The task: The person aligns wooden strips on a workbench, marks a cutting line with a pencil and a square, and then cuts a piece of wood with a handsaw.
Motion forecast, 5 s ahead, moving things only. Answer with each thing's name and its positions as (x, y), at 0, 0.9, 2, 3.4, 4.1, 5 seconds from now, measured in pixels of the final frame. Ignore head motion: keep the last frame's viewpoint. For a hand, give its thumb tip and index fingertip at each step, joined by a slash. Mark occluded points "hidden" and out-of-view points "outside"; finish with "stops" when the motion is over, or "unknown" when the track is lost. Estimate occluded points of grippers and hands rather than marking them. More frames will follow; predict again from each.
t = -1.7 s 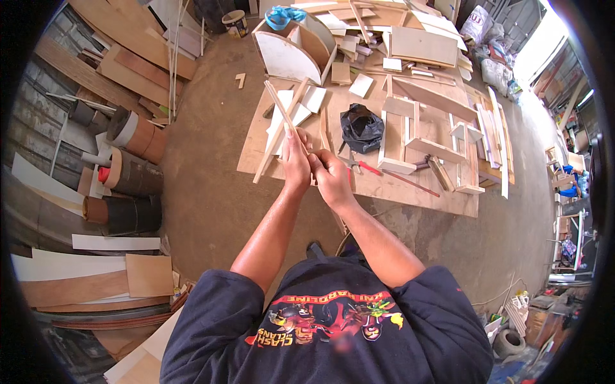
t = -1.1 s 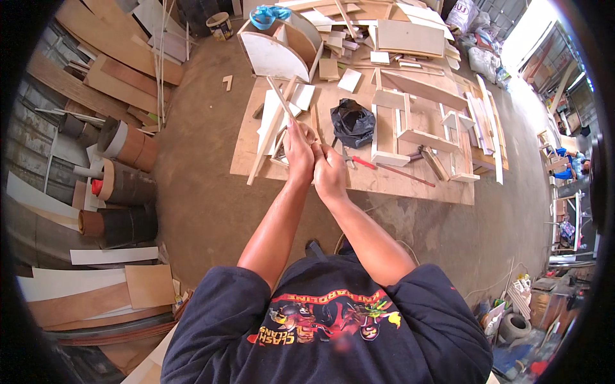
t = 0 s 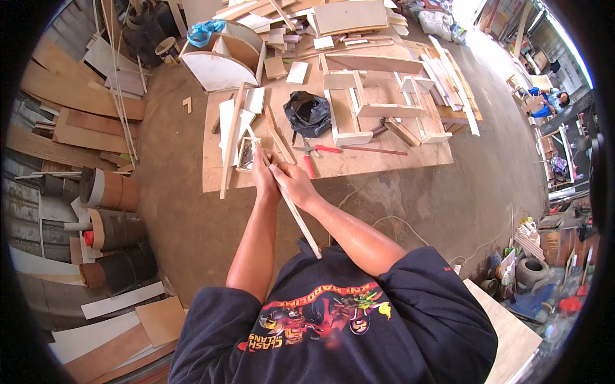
long thin wooden strip: (285, 196) (281, 185) (265, 181) (260, 154) (270, 131) (270, 131)
short wooden strip: (277, 135) (277, 135) (277, 135) (278, 130) (322, 119) (420, 137)
left hand: (255, 146)/(268, 156) (251, 143)/(268, 151) (225, 158)/(237, 159) (269, 155)/(259, 161) (316, 114)/(321, 121) (415, 143)/(411, 152)
right hand: (272, 166)/(273, 176) (277, 161)/(279, 173) (303, 194)/(304, 199) (291, 168)/(285, 161) (316, 151)/(320, 149) (416, 160)/(418, 157)

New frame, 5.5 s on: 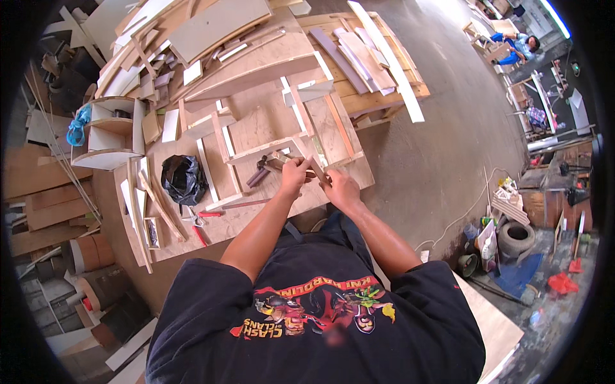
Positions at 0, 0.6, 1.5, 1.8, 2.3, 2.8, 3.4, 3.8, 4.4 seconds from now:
short wooden strip: (312, 163) (314, 149) (320, 153) (321, 154) (318, 153) (310, 151) stops
left hand: (310, 156)/(312, 164) (299, 145)/(306, 152) (295, 141)/(298, 144) (295, 141)/(296, 145) (291, 139)/(293, 144) (296, 145)/(299, 151) (297, 143)/(299, 149) stops
right hand: (323, 184)/(327, 177) (330, 169)/(332, 166) (336, 177)/(338, 168) (338, 178)/(338, 166) (336, 177)/(334, 165) (328, 177)/(327, 167) (328, 178)/(329, 166) (328, 177)/(322, 158) (327, 178)/(321, 159)

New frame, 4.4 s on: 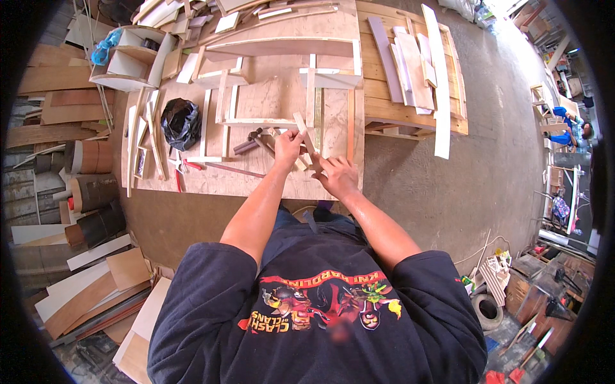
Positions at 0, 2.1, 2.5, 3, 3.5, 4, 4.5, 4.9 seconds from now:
short wooden strip: (307, 142) (308, 142) (308, 142) (307, 143) (307, 141) (259, 177) (187, 212) (165, 204)
left hand: (304, 130)/(305, 135) (302, 126)/(304, 136) (303, 126)/(305, 136) (302, 125)/(304, 136) (298, 124)/(301, 134) (244, 177)/(241, 179) (183, 203)/(190, 203) (165, 205)/(167, 196)
right hand: (315, 176)/(316, 154) (319, 174)/(321, 161) (320, 174)/(322, 161) (320, 174)/(321, 160) (320, 172)/(321, 158) (262, 174)/(262, 166) (199, 196)/(207, 186) (187, 197)/(193, 184)

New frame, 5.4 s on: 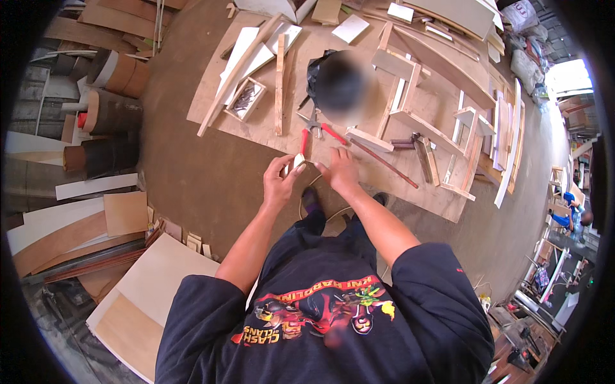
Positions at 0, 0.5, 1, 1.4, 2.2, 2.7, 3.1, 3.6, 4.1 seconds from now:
short wooden strip: (295, 164) (279, 167) (283, 166) (306, 168) (332, 182) (322, 180) (314, 180) (282, 179) (300, 171)
red-handled shears: (314, 130) (313, 133) (331, 151) (350, 179) (375, 194) (369, 194) (355, 192) (335, 154) (332, 149)
left hand: (300, 167)/(294, 157) (282, 167)/(280, 162) (284, 161)/(289, 160) (308, 166)/(314, 166) (339, 183)/(338, 185) (329, 182)/(331, 181) (319, 182)/(317, 186) (272, 152)/(282, 154) (282, 150)/(285, 155)
right hand: (318, 164)/(332, 148) (307, 157)/(329, 130) (332, 169)/(334, 156) (350, 192)/(360, 166) (383, 203)/(388, 182) (372, 208)/(379, 179) (361, 205)/(366, 183) (332, 165)/(347, 151) (321, 162)/(333, 148)

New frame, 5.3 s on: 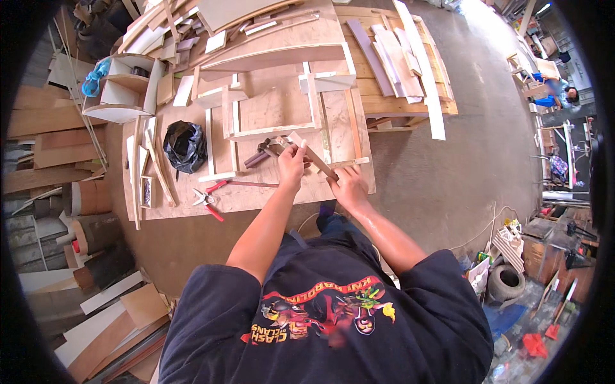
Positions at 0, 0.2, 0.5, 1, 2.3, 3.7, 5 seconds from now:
short wooden strip: (314, 157) (321, 152) stops
left hand: (303, 142)/(306, 149) (308, 135)/(312, 142) (310, 135)/(314, 142) (310, 136)/(315, 143) (304, 127)/(309, 137) (307, 134)/(312, 138) (310, 129)/(315, 138)
right hand: (330, 180)/(334, 173) (332, 174)/(336, 171) (334, 172)/(338, 168) (334, 173)/(334, 158) stops

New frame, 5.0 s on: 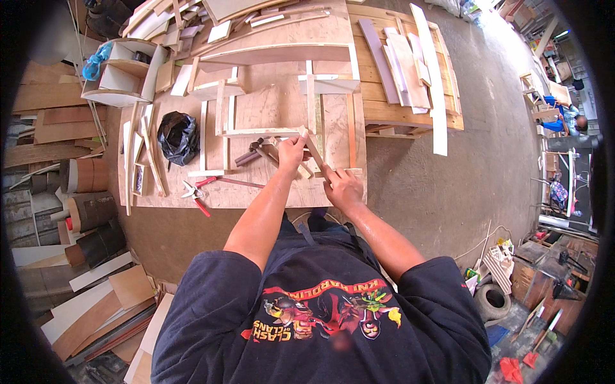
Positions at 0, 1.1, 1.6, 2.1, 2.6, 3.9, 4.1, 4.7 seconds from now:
dark pencil: (168, 166) (168, 166) (168, 166) (168, 166) (168, 166) (168, 166) (168, 166) (296, 205)
left hand: (305, 132)/(310, 142) (305, 134)/(310, 142) (304, 133)/(310, 141) (306, 134)/(310, 140) (272, 174)/(277, 177) (173, 173)/(173, 176) (177, 186)/(178, 184) (271, 198)/(270, 193)
right hand: (327, 183)/(324, 165) (328, 183)/(325, 165) (328, 183)/(325, 165) (328, 184)/(327, 165) (302, 193)/(302, 174) (178, 206)/(178, 195) (177, 197)/(183, 182) (310, 204)/(313, 206)

